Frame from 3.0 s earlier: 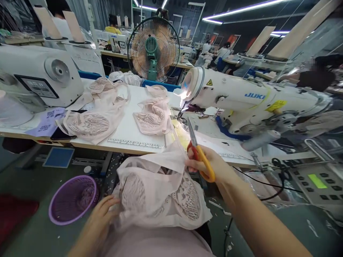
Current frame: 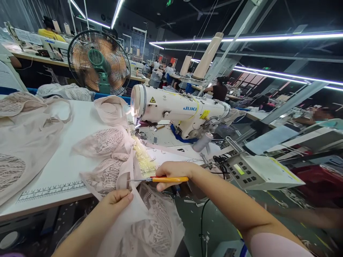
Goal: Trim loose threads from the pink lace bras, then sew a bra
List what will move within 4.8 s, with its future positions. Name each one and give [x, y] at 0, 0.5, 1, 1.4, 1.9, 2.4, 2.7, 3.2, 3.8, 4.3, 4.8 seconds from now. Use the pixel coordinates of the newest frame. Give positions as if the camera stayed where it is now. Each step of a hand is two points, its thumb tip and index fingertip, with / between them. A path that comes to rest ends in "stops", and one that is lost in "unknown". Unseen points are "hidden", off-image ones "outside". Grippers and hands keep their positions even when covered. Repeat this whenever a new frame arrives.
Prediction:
yellow and red handled scissors: [160, 180] [170, 200] [178, 217] [198, 219] [204, 225] [195, 215] [193, 210] [191, 210] [181, 218] [185, 207] [175, 221]
pink lace bra: [145, 225] [153, 236] [156, 239] [174, 238] [180, 230] [172, 224] [170, 225] [164, 230] [183, 242] [172, 239] [165, 246]
left hand: [138, 194]/[134, 210] [141, 211]/[141, 218] [139, 211]/[134, 212] [160, 208]/[149, 203] [169, 204]/[167, 205] [164, 199]/[160, 203] [161, 199]/[155, 200] [145, 203]/[135, 202] [176, 220]/[176, 219] [165, 211]/[161, 213] [163, 213]/[152, 220]
right hand: [155, 192]/[165, 185] [162, 226]/[164, 210] [164, 225]/[173, 219] [185, 230]/[186, 221] [193, 220]/[202, 224] [184, 215]/[188, 214] [181, 215]/[181, 209] [179, 214]/[182, 211] [175, 221]/[184, 219] [178, 219]/[174, 219] [170, 238]/[170, 229]

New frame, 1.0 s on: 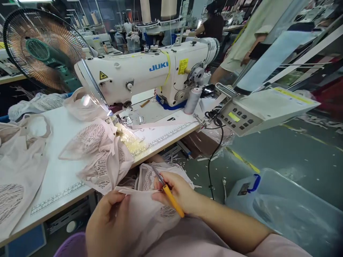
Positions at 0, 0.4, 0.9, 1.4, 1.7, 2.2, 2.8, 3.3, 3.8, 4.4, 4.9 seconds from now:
yellow and red handled scissors: [167, 189] [182, 186] [191, 189] [183, 182] [182, 177] [178, 179] [170, 188] [172, 178] [166, 192] [173, 197] [171, 198]
pink lace bra: [146, 214] [156, 212] [167, 200] [161, 197] [159, 198] [154, 204] [171, 210] [159, 211] [157, 216] [153, 210] [151, 209]
left hand: [126, 197]/[123, 199] [138, 192]/[127, 190] [155, 181]/[153, 182] [149, 178]/[149, 182] [146, 179]/[143, 181] [134, 187]/[127, 188] [162, 194]/[164, 192] [151, 189]/[149, 191] [150, 191]/[144, 198] [148, 187]/[144, 199] [142, 184]/[140, 193]
right hand: [152, 201]/[163, 192] [167, 202]/[171, 191] [179, 188]/[189, 188] [172, 185]/[177, 182] [171, 186]/[171, 180] [165, 187]/[170, 182] [165, 193]/[174, 188] [161, 193]/[162, 192] [162, 208]/[161, 201] [171, 218]/[179, 201] [172, 210]/[180, 203]

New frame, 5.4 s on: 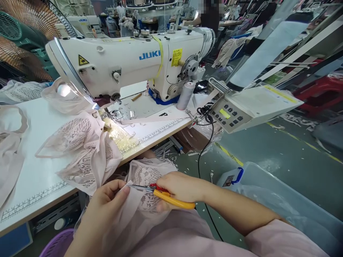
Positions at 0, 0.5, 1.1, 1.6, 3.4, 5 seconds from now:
yellow and red handled scissors: [159, 193] [157, 193] [144, 190] [140, 191] [214, 151] [149, 208]
pink lace bra: [137, 211] [136, 212] [133, 216] [130, 227] [138, 215] hidden
pink lace bra: [85, 151] [85, 151] [85, 151] [85, 151] [85, 151] [88, 255]
left hand: [131, 185]/[129, 193] [131, 184]/[127, 194] [132, 191]/[131, 192] [129, 190]/[133, 194] [99, 251]/[105, 230] unknown
right hand: [157, 212]/[167, 197] [154, 207]/[168, 197] [137, 206]/[151, 192] [128, 210]/[144, 194] [204, 150]/[219, 154] [144, 224]/[146, 219]

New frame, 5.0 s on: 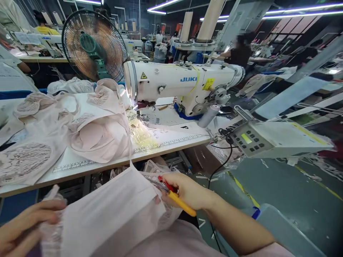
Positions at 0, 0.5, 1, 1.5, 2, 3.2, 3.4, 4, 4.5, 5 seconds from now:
yellow and red handled scissors: [170, 193] [173, 188] [173, 184] [161, 162] [154, 162] [147, 148] [133, 146] [157, 170] [210, 175] [196, 175]
pink lace bra: [115, 214] [136, 206] [140, 207] [144, 198] [143, 200] [145, 194] [137, 194] [140, 196] [167, 193] [173, 195]
right hand: [165, 204]/[167, 200] [165, 197]/[167, 195] [156, 196]/[160, 192] [158, 174]/[171, 168] [154, 175]/[165, 163] [143, 155]/[149, 151] [127, 155]/[135, 150] [148, 176]/[155, 172] [190, 175]/[194, 176] [185, 175]/[193, 179]

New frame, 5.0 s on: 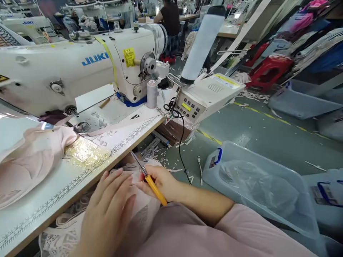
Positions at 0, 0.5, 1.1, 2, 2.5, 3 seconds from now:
yellow and red handled scissors: [148, 179] [146, 186] [144, 185] [148, 186] [149, 185] [141, 185]
pink lace bra: [137, 211] [128, 209] [129, 206] [124, 213] [123, 214] [121, 218]
left hand: [128, 194]/[130, 182] [124, 185]/[125, 192] [122, 186]/[121, 190] [118, 185]/[117, 192] [119, 184]/[117, 194] [117, 186]/[117, 193]
right hand: [134, 190]/[147, 185] [132, 202]/[145, 186] [140, 214]/[150, 188] [144, 209]/[157, 190] [145, 201]/[157, 187] [133, 201]/[148, 185]

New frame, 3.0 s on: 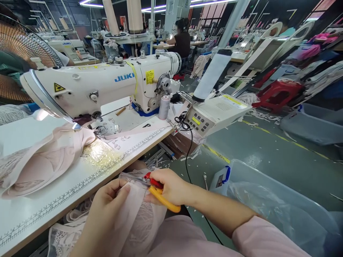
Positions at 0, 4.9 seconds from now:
yellow and red handled scissors: [153, 187] [129, 213]
pink lace bra: [43, 161] [138, 223]
left hand: [132, 184]/[131, 191] [84, 220]/[91, 230]
right hand: [144, 202]/[160, 188] [121, 220]/[118, 218]

